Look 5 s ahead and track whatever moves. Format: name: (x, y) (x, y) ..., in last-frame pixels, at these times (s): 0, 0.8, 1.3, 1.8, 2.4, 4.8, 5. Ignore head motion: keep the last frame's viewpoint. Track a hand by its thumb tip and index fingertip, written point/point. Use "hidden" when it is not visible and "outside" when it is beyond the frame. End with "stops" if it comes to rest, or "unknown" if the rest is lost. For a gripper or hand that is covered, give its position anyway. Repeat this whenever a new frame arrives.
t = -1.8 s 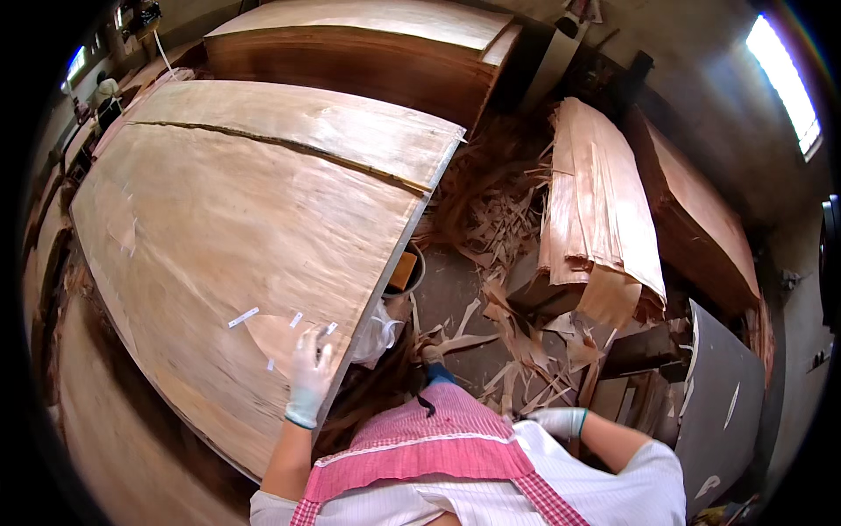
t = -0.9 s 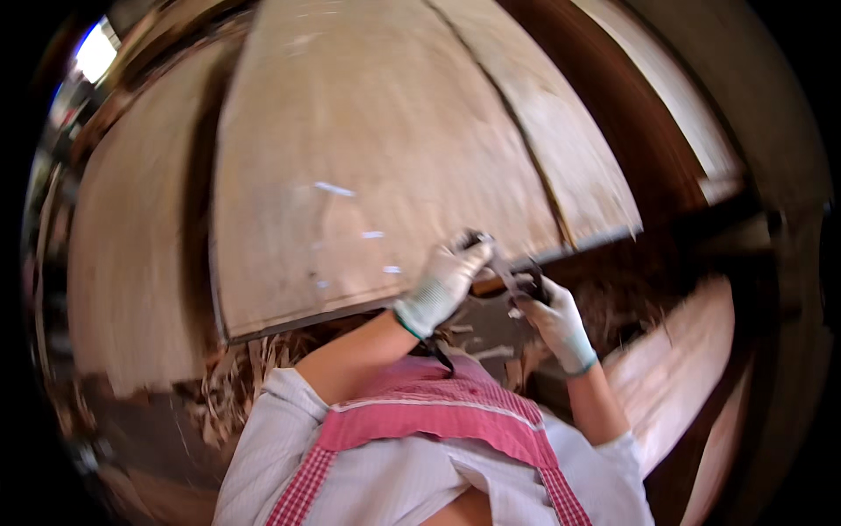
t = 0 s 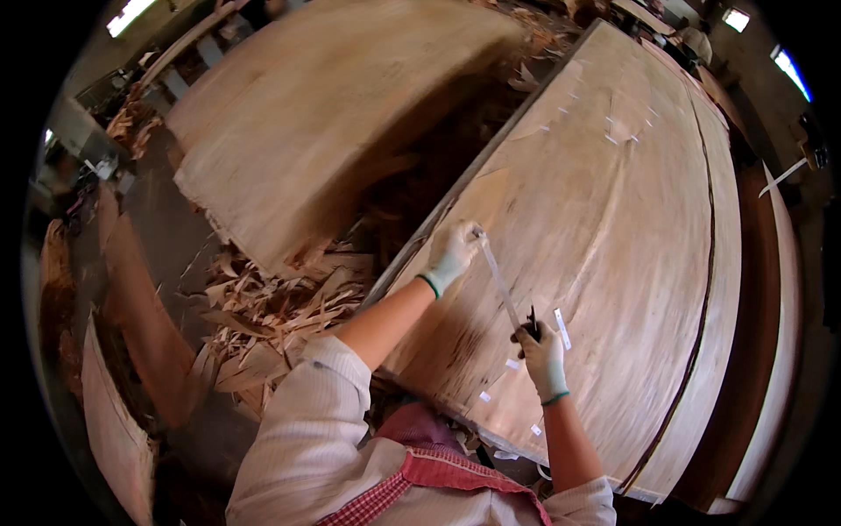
small black knife: (532, 325) (536, 230) (546, 230) (504, 280) (436, 340) (635, 442) (635, 416)
white tape strip: (499, 280) (513, 185) (517, 210) (483, 282) (418, 354) (404, 415) (404, 415)
left hand: (480, 239)/(477, 235) (505, 185)/(499, 163) (469, 232)/(468, 203) (458, 288)/(471, 273) (420, 370)/(425, 343) (303, 404)/(294, 399) (366, 353)/(343, 337)
right hand: (520, 329)/(519, 332) (522, 234)/(521, 240) (533, 237)/(533, 247) (493, 287)/(493, 291) (437, 351)/(443, 350) (632, 445)/(638, 442) (630, 421)/(632, 417)

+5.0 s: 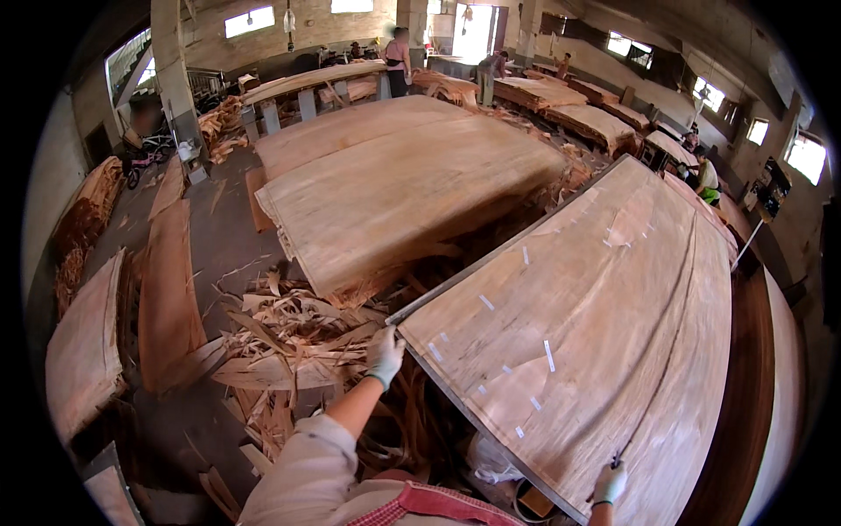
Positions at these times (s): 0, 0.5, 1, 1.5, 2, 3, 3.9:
patched wood veneer sheet: (615, 302) (617, 306) (614, 306) (618, 306) (653, 326) (655, 335) (662, 297)
long bamboo stick: (677, 329) (601, 295) (569, 317) (575, 318) (486, 433) (472, 413) (456, 436)
small black knife: (615, 463) (478, 443) (505, 409) (536, 365) (599, 432) (541, 443) (629, 398)
left hand: (404, 342)/(391, 325) (428, 342)/(414, 322) (414, 333)/(408, 327) (506, 387)/(504, 376) (473, 455)/(468, 461) (476, 421)/(469, 427) (513, 328)/(507, 311)
right hand: (610, 467)/(612, 465) (469, 445)/(474, 447) (445, 474)/(432, 465) (525, 364)/(519, 373) (590, 430)/(586, 432) (533, 446)/(529, 446) (622, 394)/(615, 400)

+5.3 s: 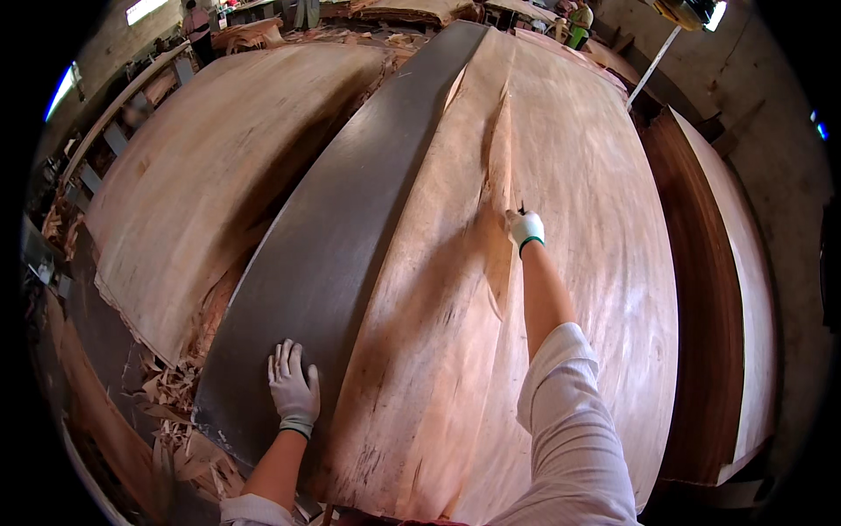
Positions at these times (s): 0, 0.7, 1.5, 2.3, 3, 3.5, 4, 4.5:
patched wood veneer sheet: (545, 191) (545, 191) (545, 191) (545, 191) (606, 304) (671, 331) (735, 346) (752, 343)
long bamboo stick: (327, 514) (327, 514) (327, 514) (334, 507) (564, 505) (702, 525) (752, 497) (785, 426)
small black knife: (522, 209) (525, 212) hidden hidden (544, 505) (739, 476) (767, 455) (781, 442)
narrow veneer offcut: (499, 171) (506, 165) (711, 344) outside hidden hidden hidden hidden
right hand: (509, 212)/(519, 218) (514, 215)/(515, 219) (702, 435)/(706, 437) outside (542, 507)/(537, 502) (733, 478)/(725, 480) (767, 465)/(767, 458) (780, 439)/(776, 438)

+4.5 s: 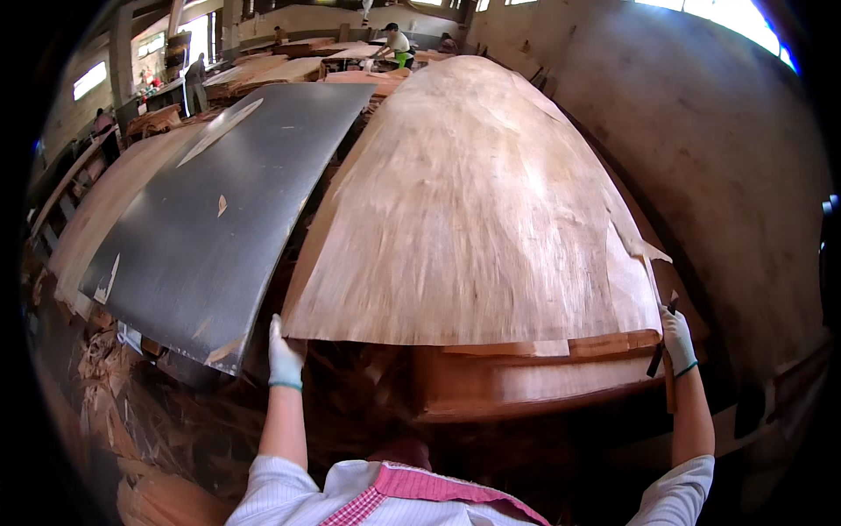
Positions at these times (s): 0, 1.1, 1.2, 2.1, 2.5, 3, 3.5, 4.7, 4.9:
patched wood veneer sheet: (473, 197) (601, 235) (604, 240) (556, 264) (582, 271) (591, 278) (411, 139) stops
long bamboo stick: (650, 276) hidden hidden hidden hidden hidden hidden (649, 203) (625, 217)
small black knife: (670, 310) (702, 312) (705, 315) (690, 314) (687, 321) (681, 325) (684, 356) (691, 319) (669, 309)
left hand: (274, 314)/(292, 308) (453, 320)/(442, 311) (463, 327)/(450, 318) (470, 348)/(472, 355) (471, 348)/(471, 358) (459, 349)/(462, 359) (536, 358)/(521, 346) (526, 351)/(510, 342) (457, 360)/(444, 352)
right hand: (659, 305)/(649, 308) (697, 311)/(701, 313) (700, 312)/(701, 316) (690, 315)/(693, 313) (686, 319)/(688, 319) (680, 328)/(683, 328) (683, 362)/(688, 357) (687, 319)/(690, 320) (661, 307)/(661, 318)

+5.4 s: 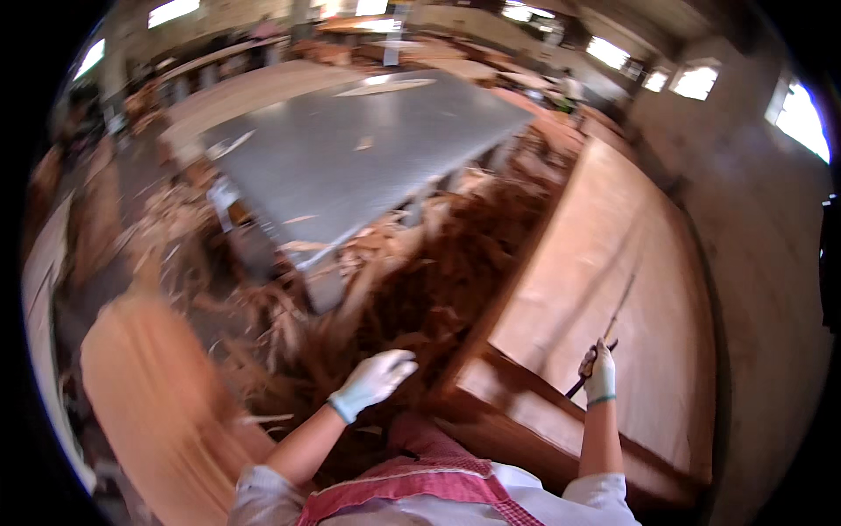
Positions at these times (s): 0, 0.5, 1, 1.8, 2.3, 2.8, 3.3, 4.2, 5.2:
long bamboo stick: (620, 302) (430, 218) (260, 127) (181, 113) (172, 102) (183, 99) (201, 132) (174, 158) (173, 157)
small black knife: (605, 350) (429, 243) (253, 171) (166, 155) (158, 123) (153, 99) (183, 170) (181, 133) (182, 141)
wood veneer sheet with a hole: (243, 99) (243, 99) (243, 99) (243, 99) (243, 99) (243, 99) (243, 99) (216, 118) (212, 122)
left hand: (411, 367)/(410, 358) (308, 298)/(302, 298) (181, 250)/(180, 251) (135, 168)/(134, 172) (132, 144)/(131, 146) (151, 126)/(152, 127) (171, 151)/(170, 152) (173, 158)/(170, 160) (174, 155)/(174, 159)
right hand: (600, 338)/(593, 349) (434, 231)/(425, 238) (252, 159)/(250, 168) (166, 155)/(167, 159) (130, 83)/(125, 83) (147, 100)/(146, 104) (179, 169)/(180, 173) (179, 132)/(184, 133) (180, 140)/(180, 144)

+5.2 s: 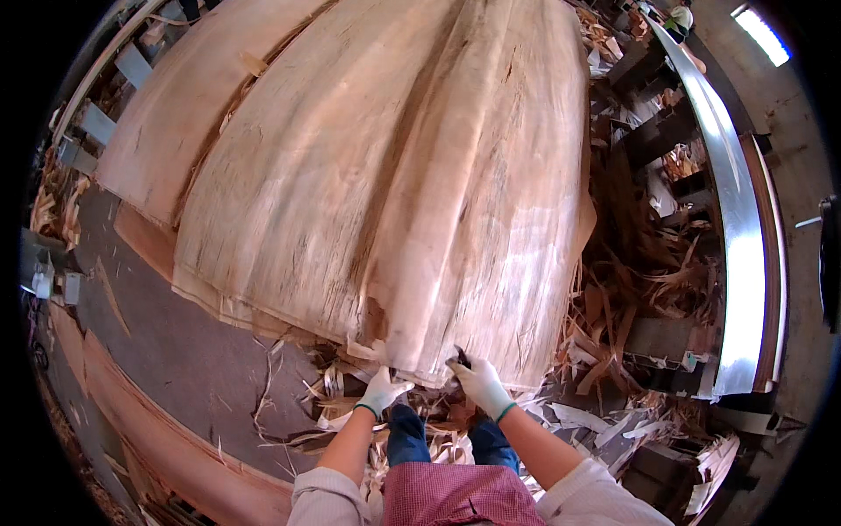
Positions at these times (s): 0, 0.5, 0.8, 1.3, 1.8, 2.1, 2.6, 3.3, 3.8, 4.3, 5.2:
long bamboo stick: (392, 373) (475, 322) (655, 303) (753, 398) (748, 443) hidden hidden hidden (741, 386) (743, 392) (750, 386)
small black knife: (463, 358) (473, 337) (659, 358) (727, 463) (772, 399) (779, 381) (770, 370) (748, 371) (739, 390) (734, 423) (739, 420)
wood veneer sheet with a hole: (381, 171) (349, 171) (436, 141) (645, 284) (726, 272) (749, 262) (748, 272) (738, 266) (735, 279) (748, 284) (752, 272)
left hand: (409, 376)/(397, 372) (420, 410)/(439, 409) (289, 367)/(313, 359) (373, 450)/(367, 434) (645, 379)/(637, 368) (726, 350)/(725, 348) (720, 376)/(719, 373) (706, 375)/(704, 374) (722, 375)/(724, 364) (718, 374)/(720, 361) unknown
right hand: (449, 359)/(451, 362) (450, 333)/(445, 329) (638, 358)/(633, 365) (719, 463)/(715, 467) (766, 398)/(764, 401) (776, 378)/(774, 383) (768, 371)/(767, 372) (747, 372)/(747, 373) (739, 391)/(738, 393) (733, 422)/(734, 423) (739, 421)/(740, 422)

